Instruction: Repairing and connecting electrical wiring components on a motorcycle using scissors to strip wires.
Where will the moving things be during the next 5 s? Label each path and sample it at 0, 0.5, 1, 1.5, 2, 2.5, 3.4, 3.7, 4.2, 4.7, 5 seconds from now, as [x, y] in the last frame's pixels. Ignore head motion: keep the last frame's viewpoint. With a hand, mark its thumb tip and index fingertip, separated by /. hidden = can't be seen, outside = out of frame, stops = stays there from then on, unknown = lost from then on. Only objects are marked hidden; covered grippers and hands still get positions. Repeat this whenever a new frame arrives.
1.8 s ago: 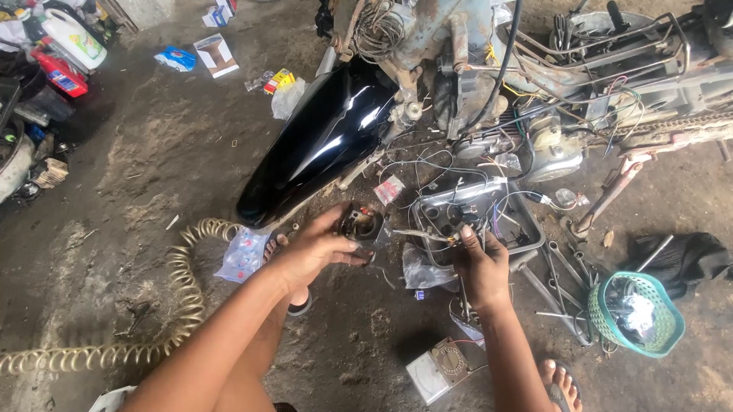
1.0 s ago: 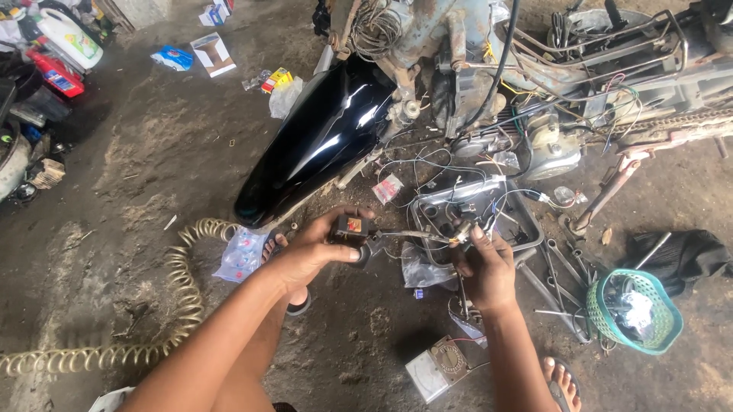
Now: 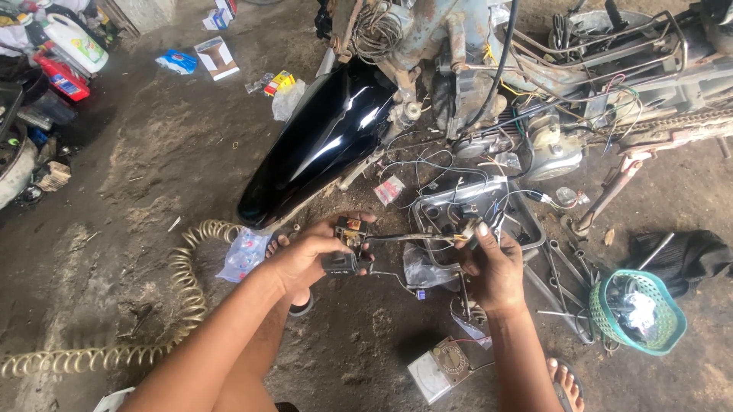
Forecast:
black handlebar switch with wires: [348, 245] [350, 247] [351, 251] [353, 243] [358, 237] [347, 244] [356, 284] [385, 317] [392, 306] [397, 312] [393, 297]
left hand: [352, 250]/[374, 222] [347, 252]/[375, 223] [358, 238]/[377, 225] [363, 238]/[382, 219] [365, 233]/[383, 204] [354, 242]/[377, 216] [358, 274]/[379, 251] [384, 265]/[395, 232] [387, 251]/[390, 252] [388, 241]/[385, 254] [379, 254]/[377, 255]
right hand: [486, 226]/[470, 238] [486, 221]/[472, 235] [479, 224]/[468, 233] [490, 224]/[473, 235] [442, 250]/[450, 219] [434, 257]/[436, 243] [423, 261]/[420, 258] [394, 275]/[390, 272] [388, 277]/[389, 265] [386, 271]/[384, 264] [383, 268]/[387, 264]

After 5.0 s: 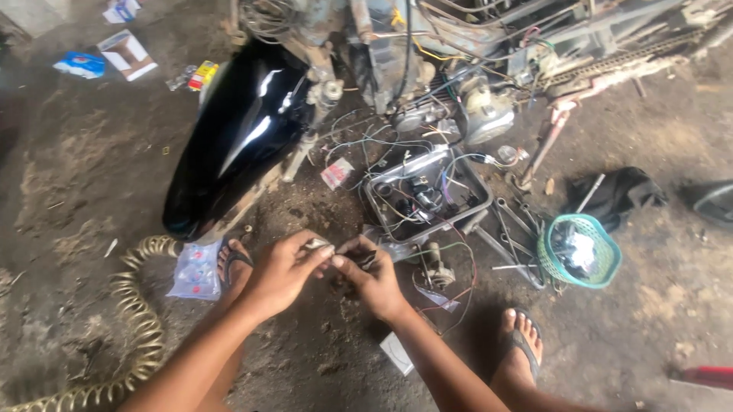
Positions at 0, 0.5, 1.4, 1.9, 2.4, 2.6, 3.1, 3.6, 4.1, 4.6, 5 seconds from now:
black handlebar switch with wires: [347, 291] [343, 278] [336, 255] [324, 259] [311, 249] [315, 260] [294, 264] [303, 261] [322, 245] [321, 243] [296, 221]
large metal scissors: [525, 263] [525, 263] [532, 270] [477, 261] [354, 261] [364, 266] [375, 256] [375, 264] [380, 261] [373, 263] [372, 230]
left hand: [325, 249]/[326, 250] [306, 241]/[303, 240] [299, 239]/[303, 227] [297, 251]/[288, 242] [300, 288]/[283, 280] [296, 307]/[285, 298] [308, 306]/[299, 298] [312, 296]/[303, 290] [302, 274]/[289, 266] [306, 285]/[318, 282] [296, 261]/[303, 243]
right hand: [330, 264]/[335, 258] [322, 287]/[338, 233] [540, 283]/[551, 289] [486, 251]/[485, 250] [305, 273]/[305, 256] [308, 275]/[310, 265] [318, 293]/[314, 278] [325, 280]/[323, 278] [327, 273]/[317, 258] [329, 284]/[315, 265] [379, 265]/[388, 256]

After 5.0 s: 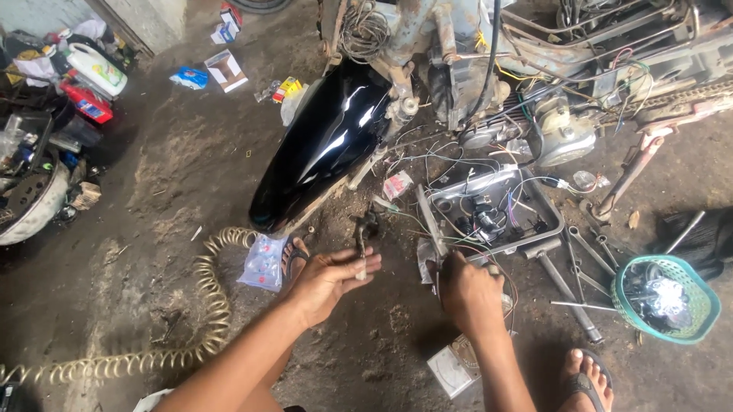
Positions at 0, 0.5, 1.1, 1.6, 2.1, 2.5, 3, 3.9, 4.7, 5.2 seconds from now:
black handlebar switch with wires: [366, 225] [374, 228] [373, 223] [364, 229] [358, 226] [353, 230] [352, 227] [391, 266] [393, 290] [398, 295]
large metal scissors: [439, 243] [384, 279] [384, 278] [385, 278] [381, 281] [387, 279] [388, 279] [410, 269] [420, 268] [436, 254]
left hand: [363, 263]/[370, 247] [366, 263]/[371, 250] [373, 270]/[379, 254] [373, 273]/[372, 253] [370, 272]/[365, 252] [372, 272]/[369, 256] [361, 269]/[369, 252] [382, 270]/[378, 259] [380, 265]/[384, 276] [387, 277]/[381, 284]
right hand: [440, 279]/[449, 272] [361, 293]/[390, 301] [364, 300]/[399, 297] [370, 291]/[396, 302] [375, 298]/[392, 304] [380, 296]/[399, 299] [386, 300]/[398, 299] [378, 281]/[380, 280] [387, 279]/[391, 287] [400, 261]/[397, 272]

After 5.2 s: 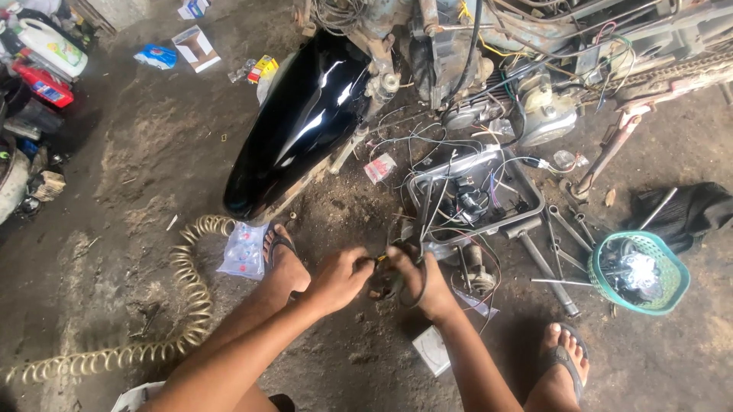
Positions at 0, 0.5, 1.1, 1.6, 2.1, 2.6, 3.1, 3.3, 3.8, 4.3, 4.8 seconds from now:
black handlebar switch with wires: [384, 283] [392, 287] [384, 273] [348, 250] [340, 247] [346, 242] [343, 238] [348, 272] [377, 268] [352, 309] [347, 304]
large metal scissors: [421, 240] [439, 240] [435, 238] [451, 237] [382, 280] [369, 276] [358, 278] [421, 267] [438, 230] [449, 223] [424, 254]
left hand: [373, 266]/[367, 273] [384, 281]/[385, 284] [376, 284]/[374, 253] [350, 236]/[353, 223] [347, 243]/[358, 228] [353, 246]/[361, 235] [347, 241]/[353, 228] [355, 245]/[358, 231] [385, 272]/[388, 262] [387, 276]/[393, 275] [358, 235]/[357, 230]
right hand: [384, 249]/[383, 260] [405, 249]/[405, 258] [405, 245]/[407, 259] [447, 241]/[426, 277] [413, 273]/[375, 316] [394, 274]/[368, 315] [353, 292]/[360, 322] [387, 264]/[385, 275] [396, 256]/[407, 248] [405, 248]/[412, 239] [411, 259]/[408, 269]

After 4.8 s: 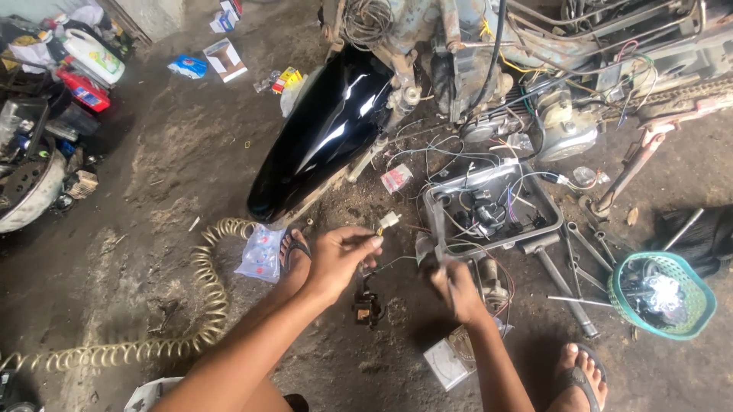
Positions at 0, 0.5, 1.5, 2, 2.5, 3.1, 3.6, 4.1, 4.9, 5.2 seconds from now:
black handlebar switch with wires: [365, 308] [362, 312] [371, 261] [376, 296] [380, 297] [379, 293] [382, 296] [380, 301] [390, 293] [388, 282]
large metal scissors: [442, 263] [402, 265] [398, 274] [418, 268] [429, 264] [439, 259] [438, 259] [437, 259] [429, 265] [416, 254]
left hand: [379, 241]/[377, 236] [389, 256]/[389, 251] [381, 264]/[385, 262] [379, 258]/[375, 250] [386, 253]/[382, 250] [383, 247]/[383, 245] [392, 257]/[390, 248] [388, 249]/[391, 250] [390, 262]/[390, 255] [386, 246]/[386, 245]
right hand: [429, 266]/[426, 277] [402, 274]/[392, 290] [390, 283]/[396, 305] [386, 275]/[389, 296] [386, 269]/[386, 280] [397, 267]/[394, 267] [395, 268]/[393, 267] [392, 268]/[390, 269] [383, 272]/[386, 275] [396, 263]/[422, 267]

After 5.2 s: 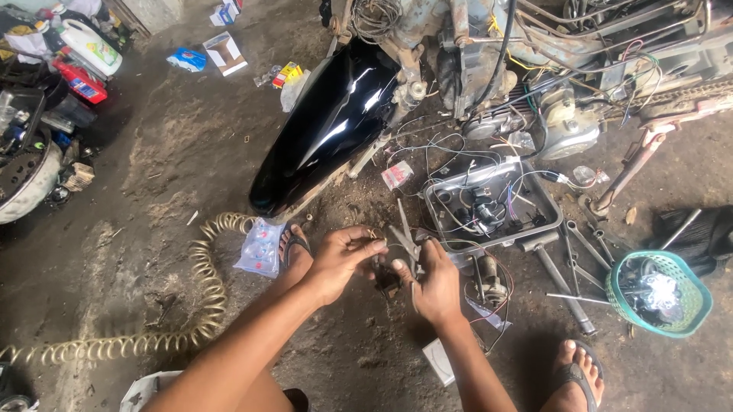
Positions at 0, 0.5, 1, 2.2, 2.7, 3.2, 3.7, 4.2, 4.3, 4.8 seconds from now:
black handlebar switch with wires: [386, 278] [379, 283] [376, 285] [374, 293] [374, 288] [373, 294] [385, 298] [380, 306] [380, 302] [385, 301]
large metal scissors: [413, 251] [405, 255] [402, 256] [403, 256] [408, 255] [437, 242] [440, 237] [453, 238] [455, 241] [448, 238]
left hand: [383, 242]/[384, 242] [377, 246]/[380, 240] [377, 244]/[378, 241] [373, 245]/[380, 243] [380, 247]/[386, 248] [389, 261]/[386, 256] [393, 267]/[387, 260] [390, 254]/[387, 249] [389, 254]/[388, 251] [384, 251]/[390, 249]
right hand: [393, 259]/[419, 264] [389, 266]/[419, 265] [384, 266]/[414, 270] [405, 267]/[423, 267] [412, 265]/[423, 269] [403, 241]/[401, 245] [401, 247]/[400, 253] [413, 242]/[409, 250] [411, 243]/[407, 248] [406, 241]/[398, 238]

